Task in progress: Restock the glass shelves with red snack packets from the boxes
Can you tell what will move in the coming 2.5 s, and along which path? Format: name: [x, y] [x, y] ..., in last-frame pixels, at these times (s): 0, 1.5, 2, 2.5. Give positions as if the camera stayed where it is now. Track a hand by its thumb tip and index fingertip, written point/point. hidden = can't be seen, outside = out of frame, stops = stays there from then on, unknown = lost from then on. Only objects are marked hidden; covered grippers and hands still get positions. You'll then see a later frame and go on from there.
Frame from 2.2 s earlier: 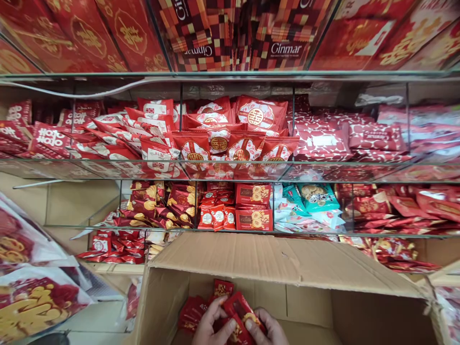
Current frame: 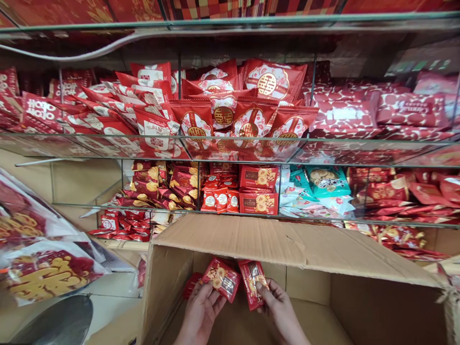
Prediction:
red cookie packet: [221, 279] [227, 281] [234, 290] [233, 288]
left hand: [216, 281]/[211, 279] [222, 291]/[216, 273] [230, 296]/[224, 278] [230, 289]/[227, 278]
right hand: [257, 283]/[256, 286] [259, 281]/[258, 285] [261, 283]/[259, 284] [263, 281]/[259, 278]

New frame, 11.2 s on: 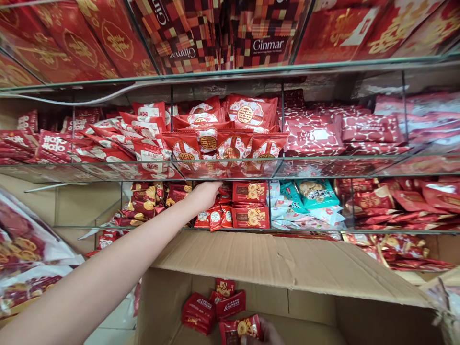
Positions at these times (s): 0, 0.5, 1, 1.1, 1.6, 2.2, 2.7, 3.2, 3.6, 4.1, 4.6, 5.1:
small stack of red cookie packets: hidden hidden [242, 326] [245, 326] [240, 335] [241, 333] outside [209, 201] [222, 191] [224, 191] [225, 191] [217, 189]
left hand: [218, 193]/[223, 189] [225, 202]/[221, 201] [218, 229]/[228, 223] [214, 265]/[233, 255] [224, 330]/[226, 308] [222, 324]/[226, 315] outside/[228, 344] [194, 208]/[199, 196] [214, 189]/[215, 184] unknown

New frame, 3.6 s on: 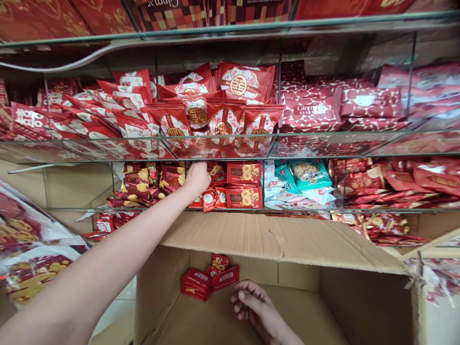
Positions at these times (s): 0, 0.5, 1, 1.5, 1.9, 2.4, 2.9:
red caramel almond packet: [226, 277] [226, 277] [226, 277] [226, 277] [226, 277] [212, 284] [228, 292]
right hand: [240, 293]/[237, 289] [239, 292]/[237, 290] [240, 292]/[238, 289] [238, 292]/[236, 290] [234, 295]/[237, 298] [229, 284]/[219, 272] [235, 289]/[236, 286]

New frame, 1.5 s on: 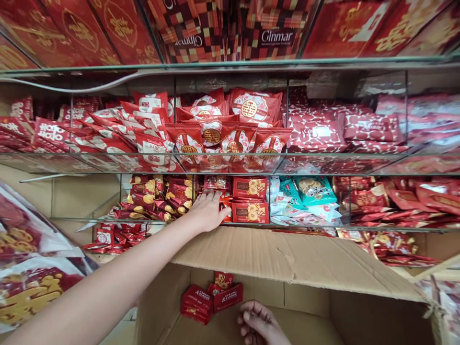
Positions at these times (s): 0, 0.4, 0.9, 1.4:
red caramel almond packet: [229, 297] [229, 297] [218, 303] [237, 314]
left hand: [231, 206]/[218, 191] [222, 237]/[222, 238] [200, 325]/[212, 293] [221, 314]/[220, 280]
right hand: [244, 313]/[242, 310] [239, 316]/[242, 319] [234, 303]/[223, 289] [241, 309]/[242, 306]

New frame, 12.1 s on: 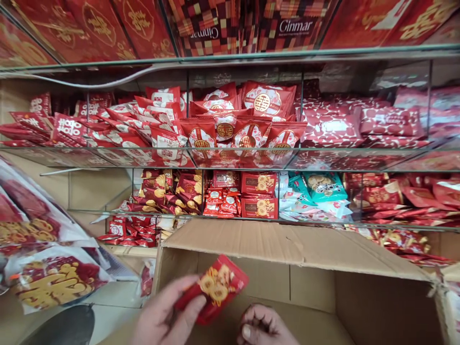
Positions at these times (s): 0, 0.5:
red cookie packet: [214, 288] [202, 213]
left hand: [196, 288]/[195, 266] [200, 222]/[192, 204]

